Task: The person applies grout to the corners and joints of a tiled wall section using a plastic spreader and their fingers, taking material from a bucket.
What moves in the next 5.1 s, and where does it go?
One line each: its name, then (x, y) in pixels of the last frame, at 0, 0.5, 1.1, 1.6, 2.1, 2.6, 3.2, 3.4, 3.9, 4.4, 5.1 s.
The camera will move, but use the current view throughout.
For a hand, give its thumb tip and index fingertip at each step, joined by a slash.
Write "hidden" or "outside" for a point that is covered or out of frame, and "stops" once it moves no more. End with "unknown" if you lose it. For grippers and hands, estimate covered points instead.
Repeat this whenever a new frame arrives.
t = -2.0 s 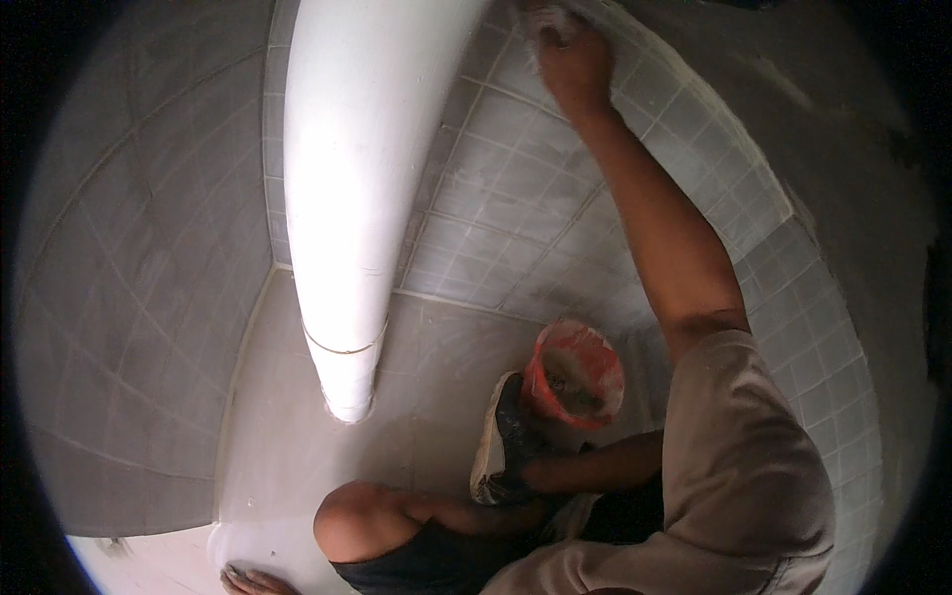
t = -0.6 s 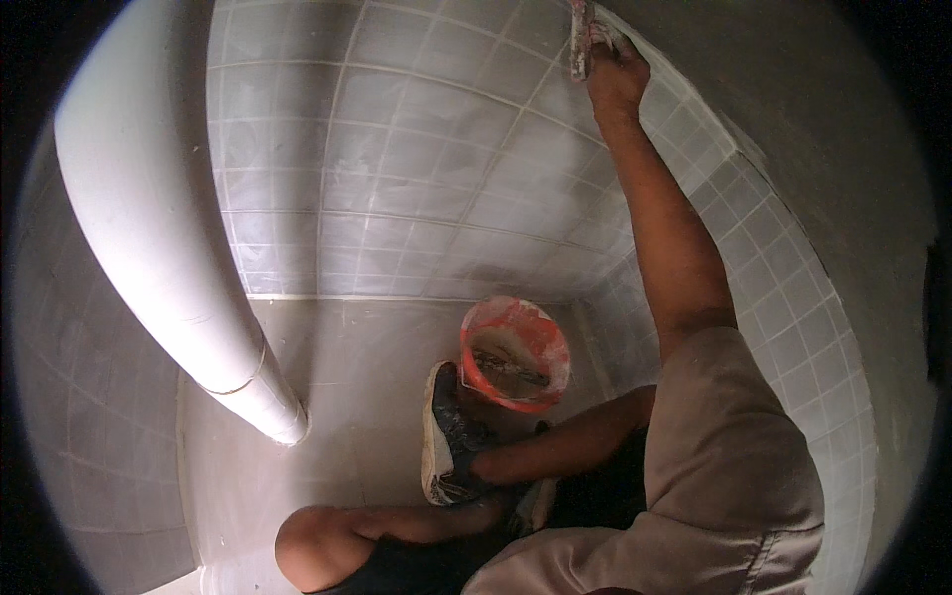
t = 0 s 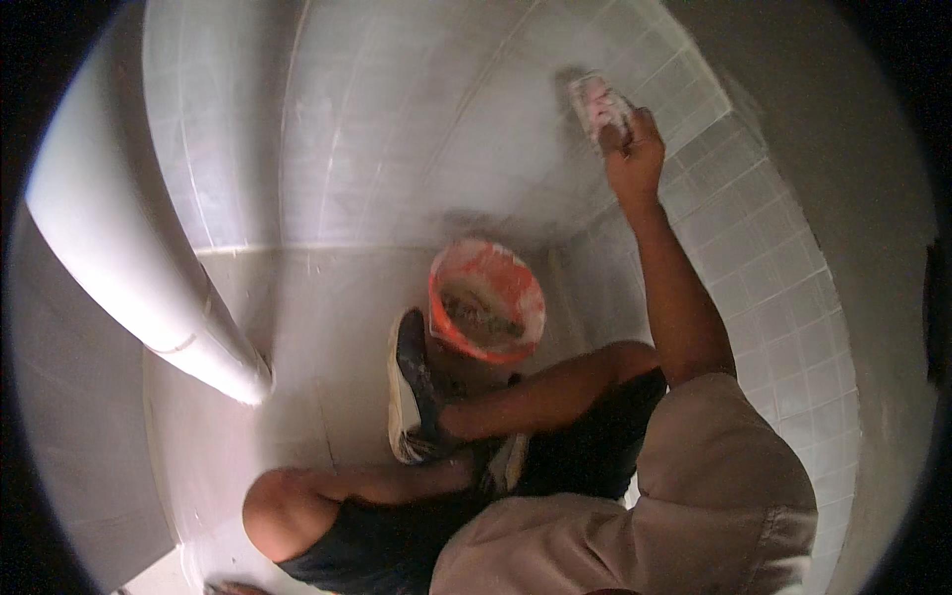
pink grout-covered plastic spreader: (601, 109) (493, 336) (543, 344) (736, 128) (703, 84) outside outside outside (455, 185) (519, 298) (534, 302)
left hand: (230, 575)/(212, 575) (298, 481)/(287, 461) (417, 383)/(426, 396) (279, 451)/(286, 448) (280, 447)/(282, 430) (293, 409)/(300, 422) (300, 401)/(308, 416) (299, 401)/(306, 412) (320, 405)/(321, 406) (407, 372)/(405, 365) (368, 380)/(364, 394)
right hand: (629, 130)/(634, 116) (507, 332)/(494, 321) (563, 350)/(541, 344) (732, 133)/(727, 123) (708, 89)/(704, 79) outside outside outside (471, 183)/(459, 177) (530, 291)/(531, 282) (546, 295)/(540, 290)

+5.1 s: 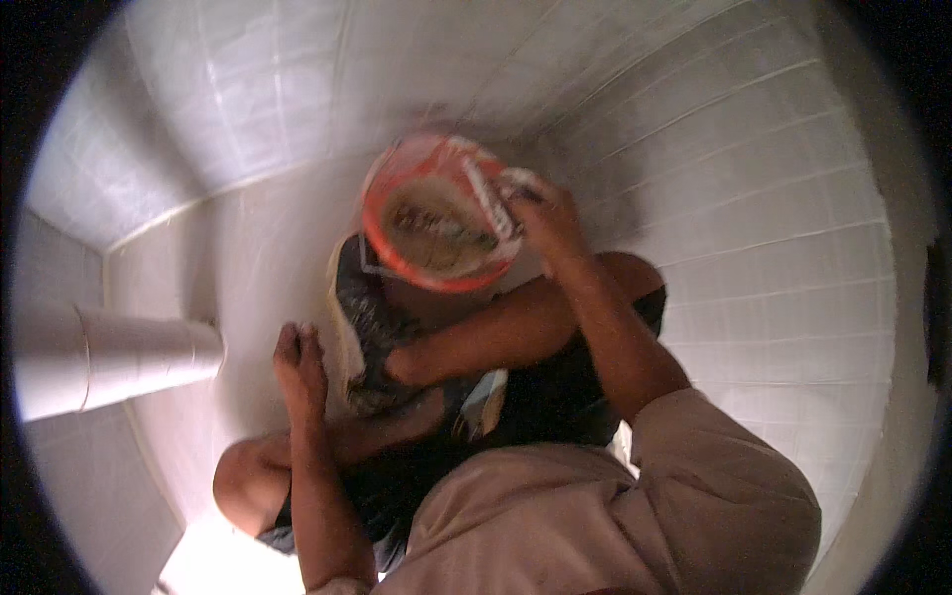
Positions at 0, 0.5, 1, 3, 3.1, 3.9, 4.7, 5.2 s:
pink grout-covered plastic spreader: (491, 198) (453, 199) (438, 215) (416, 212) stops
left hand: (310, 323)/(311, 338) (310, 322)/(311, 346) (321, 324)/(315, 344) (324, 314)/(318, 330) (323, 315)/(317, 331) (314, 306)/(313, 323) (331, 366)/(328, 368) (431, 354)/(425, 342)
right hand: (506, 188)/(501, 181) (465, 189)/(466, 185) (461, 198)/(453, 197) (435, 234)/(432, 230) (434, 234)/(432, 231) (538, 174)/(519, 177) (668, 202)/(663, 184) (828, 214)/(827, 206)

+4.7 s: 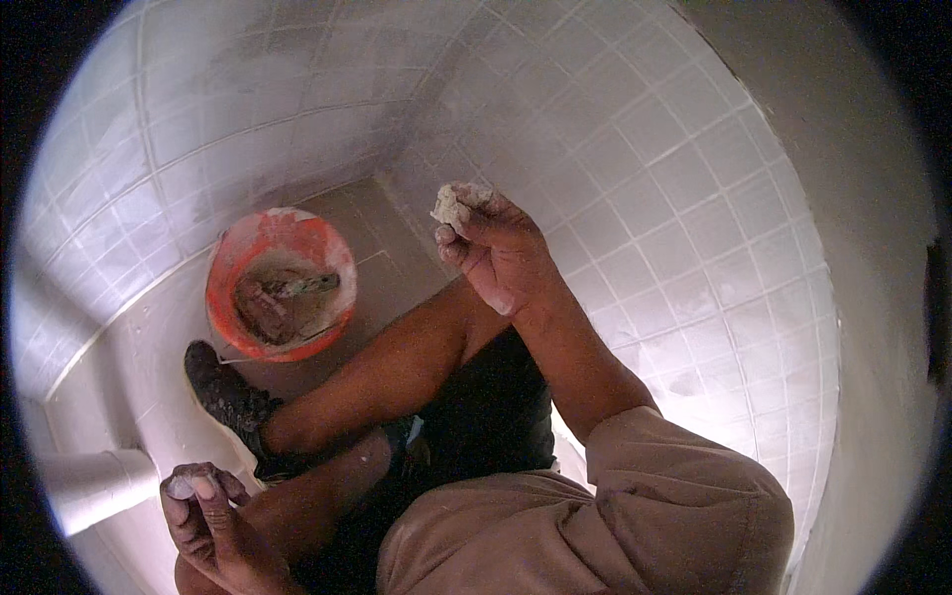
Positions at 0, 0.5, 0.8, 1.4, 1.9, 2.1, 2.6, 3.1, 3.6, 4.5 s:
left hand: (201, 476)/(203, 477) (276, 446)/(275, 434) (290, 411)/(287, 417) (249, 428)/(250, 427) (382, 311)/(387, 300) (379, 332)/(381, 317) (352, 344)/(363, 341) (295, 336)/(302, 331) stops
right hand: (468, 212)/(460, 196) (674, 141)/(672, 133) (681, 144)/(685, 134) (651, 126)/(654, 114) (411, 310)/(405, 292) (408, 331)/(404, 308) (475, 251)/(476, 257) (716, 98)/(726, 97) (672, 49)/(734, 83) (653, 38)/(718, 60)

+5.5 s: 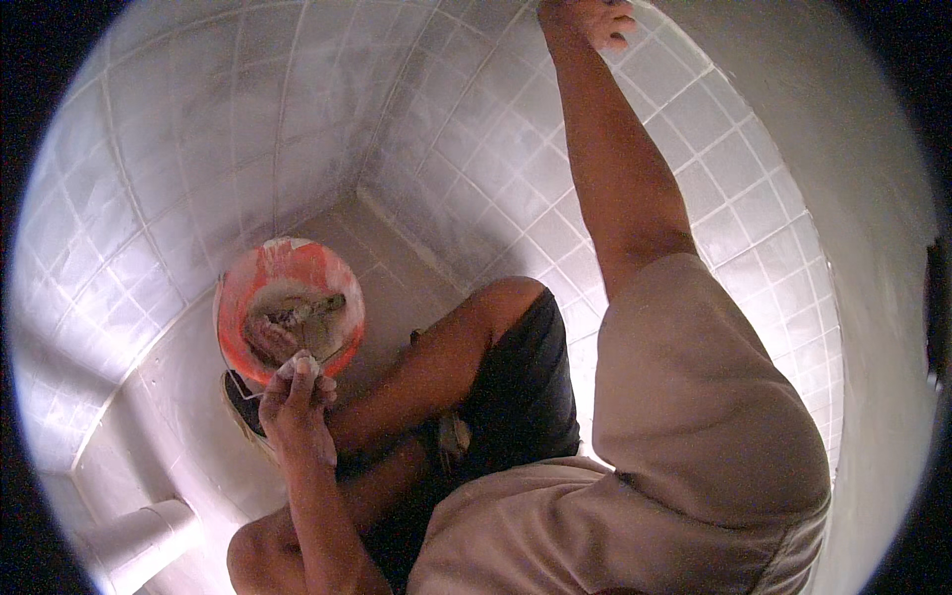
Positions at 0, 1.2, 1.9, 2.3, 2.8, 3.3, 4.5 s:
left hand: (301, 366)/(302, 358) (325, 383)/(331, 380) (271, 375)/(281, 371) (270, 374)/(280, 372) (282, 377)/(294, 379) (275, 373)/(284, 376) (271, 376)/(281, 375)
right hand: outside (357, 379)/(337, 359) outside outside outside outside outside

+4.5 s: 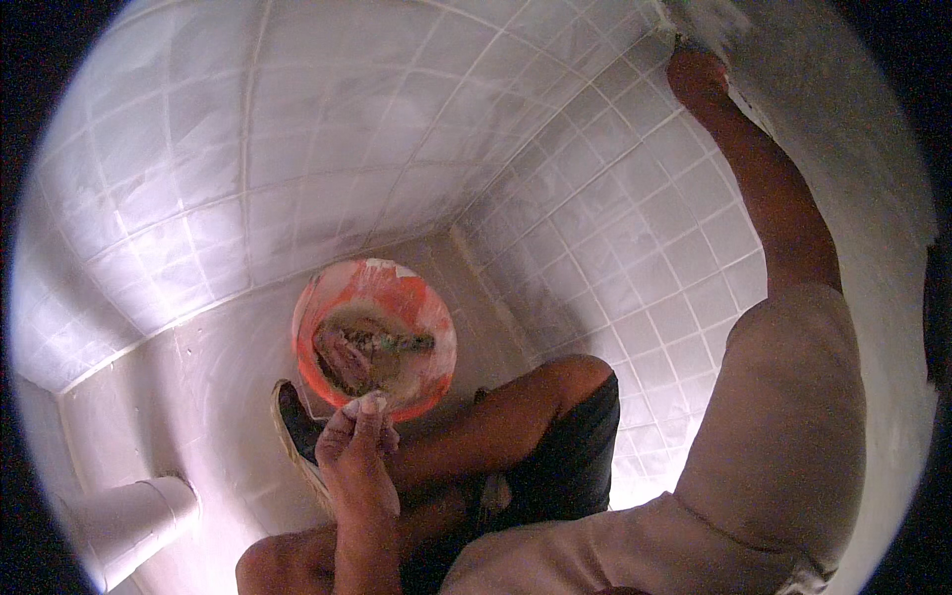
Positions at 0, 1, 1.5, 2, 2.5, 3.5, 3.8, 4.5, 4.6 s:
left hand: (372, 400)/(379, 400) (369, 361)/(377, 345) (342, 396)/(343, 378) (393, 383)/(405, 373) (344, 391)/(366, 380) (353, 395)/(376, 385) (354, 395)/(379, 388) (348, 393)/(370, 384) (345, 394)/(368, 383)
right hand: (686, 66)/(684, 42) (400, 406)/(382, 376) (439, 334)/(429, 316) (680, 122)/(678, 117) (689, 79)/(686, 63) (680, 86)/(690, 63) (686, 82)/(691, 59) (694, 78)/(687, 57) (697, 80)/(691, 57)

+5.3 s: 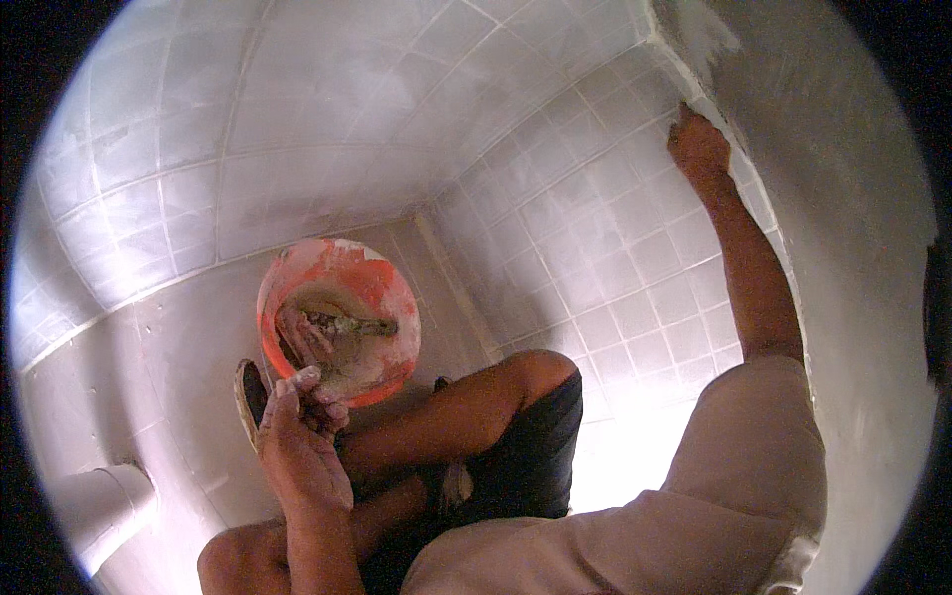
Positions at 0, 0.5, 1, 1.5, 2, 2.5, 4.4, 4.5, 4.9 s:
left hand: (276, 380)/(304, 370) (285, 376)/(313, 369) (274, 380)/(302, 374) (251, 369)/(268, 359) (288, 357)/(276, 355) (270, 389)/(270, 388) (271, 377)/(284, 381) (271, 377)/(284, 382) (183, 435)/(187, 401)
right hand: (677, 117)/(682, 95) (651, 67)/(651, 45) (674, 100)/(677, 82) (653, 155)/(646, 138) (360, 352)/(356, 346) (320, 381)/(313, 377) (661, 120)/(700, 110) (660, 121)/(699, 112) (675, 117)/(715, 116)

